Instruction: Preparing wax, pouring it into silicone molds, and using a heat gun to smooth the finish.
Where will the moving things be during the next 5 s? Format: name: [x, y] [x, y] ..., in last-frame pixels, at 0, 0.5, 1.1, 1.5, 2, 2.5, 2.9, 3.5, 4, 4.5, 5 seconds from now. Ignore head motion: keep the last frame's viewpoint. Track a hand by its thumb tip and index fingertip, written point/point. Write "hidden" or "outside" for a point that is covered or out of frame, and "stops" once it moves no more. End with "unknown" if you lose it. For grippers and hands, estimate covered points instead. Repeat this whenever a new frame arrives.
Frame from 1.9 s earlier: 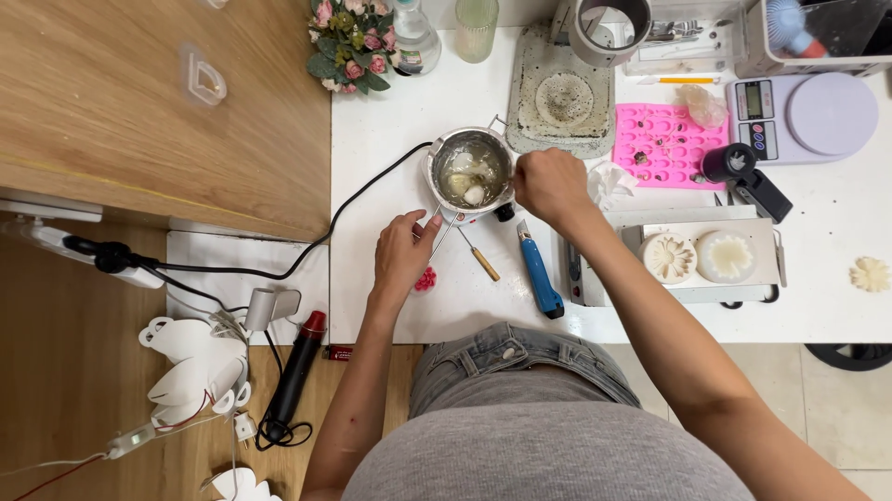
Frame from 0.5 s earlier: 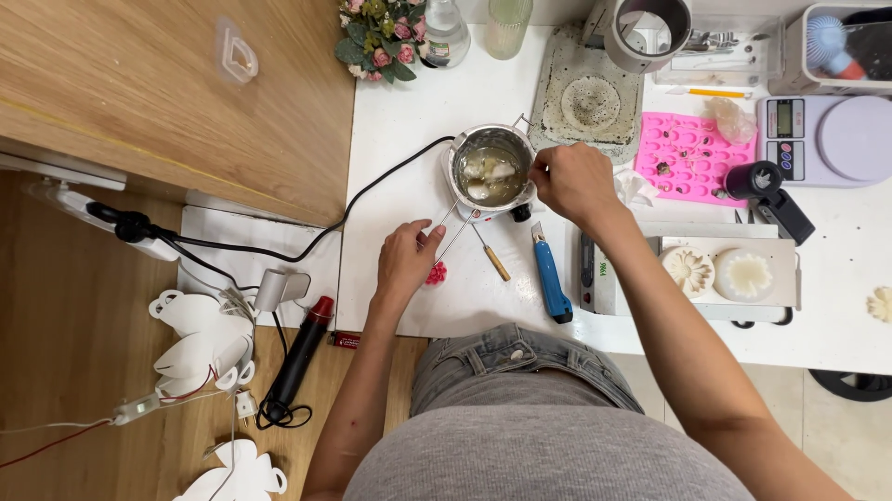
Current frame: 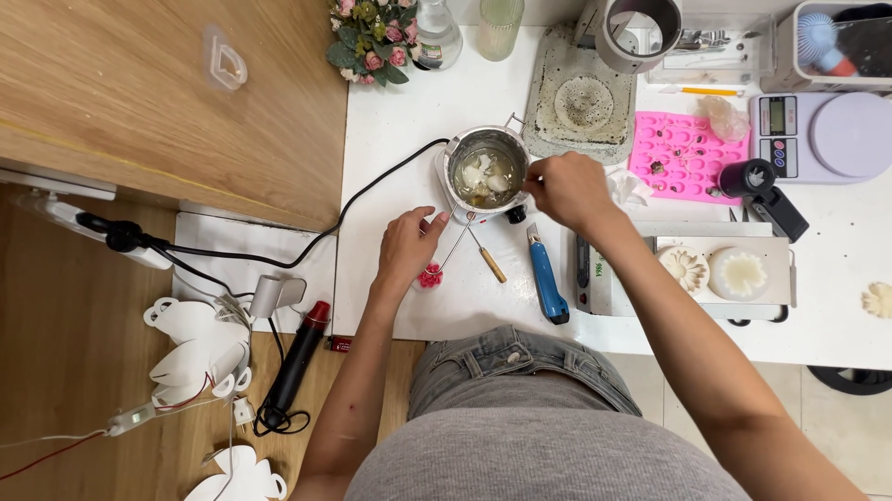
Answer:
steel melting pot with wire handle: [486, 170] [483, 168] [477, 165] [538, 168] [696, 194] [733, 218] [730, 217] [721, 213] [718, 213] stops
thin gold stirring spoon: [507, 189] [505, 168] [495, 171] [570, 183] [695, 213] [693, 227] [695, 245] [703, 232] stops
left hand: [447, 215]/[431, 214] [452, 210]/[462, 238] [451, 212]/[453, 239] [491, 222]/[478, 248] [577, 236]/[543, 250] [604, 249]/[569, 263] [603, 247]/[567, 261] [600, 240]/[565, 249] [598, 238]/[562, 247] [596, 237]/[555, 240] [595, 238]/[555, 240]
right hand: [528, 182]/[533, 181] [531, 170]/[534, 170] [520, 175]/[522, 175] [613, 185]/[617, 182] [730, 221]/[734, 220] [737, 245]/[738, 243] [740, 262]/[741, 261] [744, 250]/[748, 249] [734, 253]/[736, 252] stops

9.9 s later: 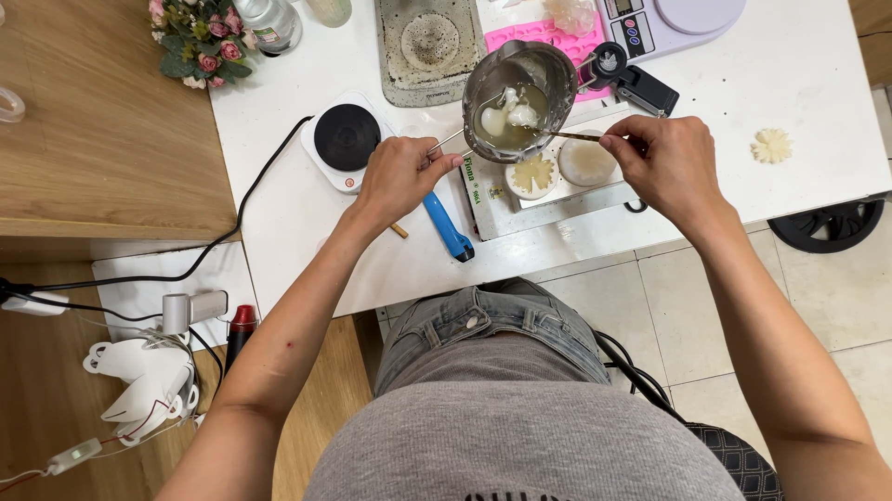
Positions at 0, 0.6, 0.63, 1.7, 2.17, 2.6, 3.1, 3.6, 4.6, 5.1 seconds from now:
steel melting pot with wire handle: [520, 102] [500, 90] [497, 88] [338, 97] [346, 128] stops
thin gold stirring spoon: [564, 134] [552, 115] [550, 113] [352, 150] stops
beige handheld blower: [194, 308] [194, 308] [194, 308] [194, 308] [194, 308] [194, 308] [194, 308] [194, 308] [148, 326] [129, 333]
left hand: [462, 161]/[432, 175] [453, 157]/[435, 180] [451, 156]/[434, 180] [336, 159]/[345, 176] [324, 185]/[292, 174] [345, 226]/[323, 215] [412, 240]/[396, 230] [430, 294]/[413, 287] [211, 249]/[166, 237] [154, 318]/[124, 306]
right hand: [605, 140]/[609, 138] [598, 113]/[599, 104] [594, 111]/[593, 101] [500, 288]/[499, 293] [554, 328]/[568, 325] [629, 304]/[622, 305] [627, 206]/[650, 155] [625, 107]/[656, 60] [458, 281]/[452, 254] [409, 324]/[395, 301]

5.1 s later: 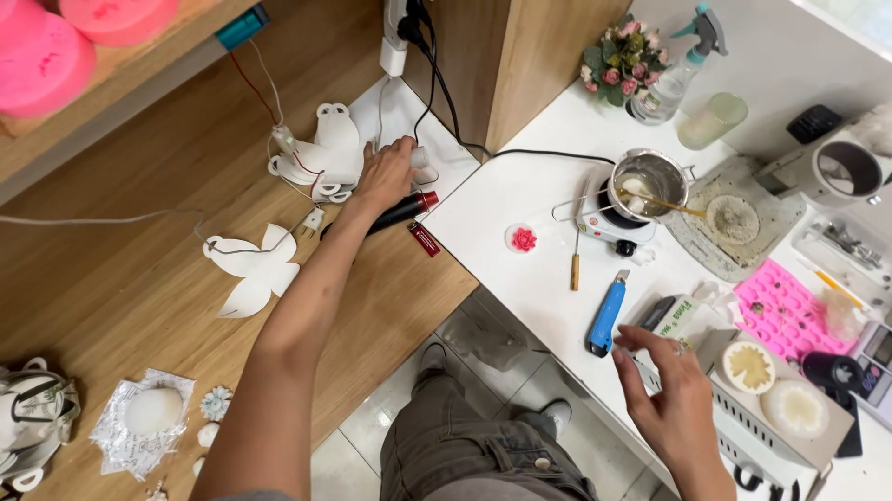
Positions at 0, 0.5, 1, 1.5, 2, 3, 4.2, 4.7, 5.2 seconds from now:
beige handheld blower: [417, 167] [493, 398] [507, 336] [528, 324] [678, 329] [805, 402] outside outside outside
left hand: [411, 174]/[409, 150] [383, 301]/[434, 239] [492, 311]/[484, 228] [536, 296]/[510, 230] [625, 331]/[635, 248] [713, 312]/[754, 315] unknown
right hand: [621, 353]/[626, 329] [541, 299]/[476, 288] [501, 329]/[493, 287] [524, 329]/[535, 286] [622, 319]/[609, 293] [681, 405]/[734, 375] outside outside outside

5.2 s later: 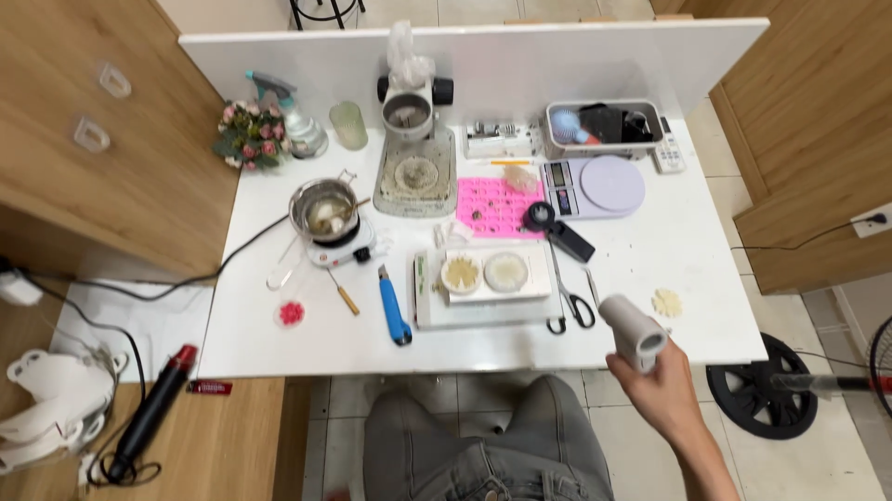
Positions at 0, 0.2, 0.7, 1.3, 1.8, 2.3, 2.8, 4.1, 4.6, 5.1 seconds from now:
beige handheld blower: [636, 335] [630, 294] [599, 264] [585, 275] [577, 281] [583, 283] [582, 281] [570, 301] stops
round translucent silicone mold: [506, 271] [506, 271] [531, 265] [537, 264] stops
right hand: [611, 354]/[622, 320] [609, 327]/[611, 300] [593, 288]/[588, 269] [582, 301]/[582, 282] [573, 308]/[574, 288] [578, 310]/[581, 290] [582, 309]/[583, 285] [567, 328]/[568, 307] stops

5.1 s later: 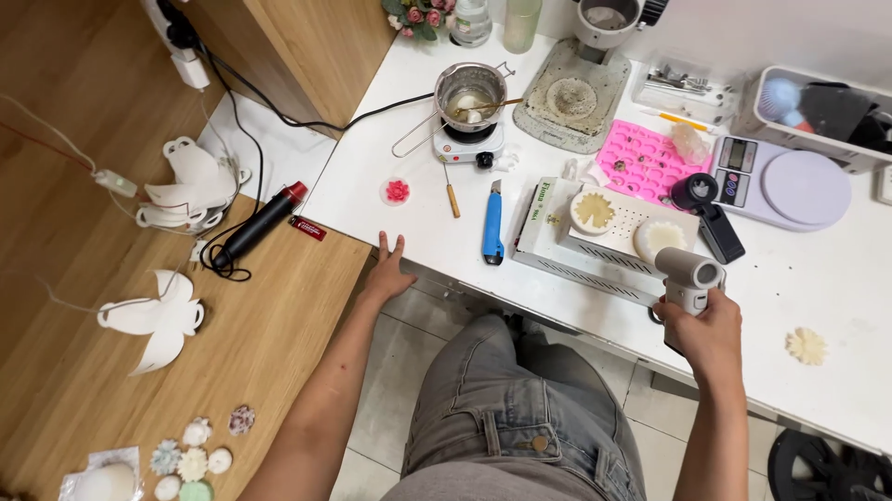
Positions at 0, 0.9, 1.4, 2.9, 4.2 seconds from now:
beige handheld blower: [689, 283] [696, 277] [690, 277] [700, 286] [713, 288]
left hand: [415, 280]/[399, 234] [505, 368]/[466, 335] [503, 363]/[473, 339] [364, 227]/[364, 224] [470, 89]/[464, 87]
right hand: [663, 306]/[673, 296] [674, 303]/[685, 293] [671, 300]/[684, 288] [672, 308]/[688, 301] [687, 309]/[706, 302]

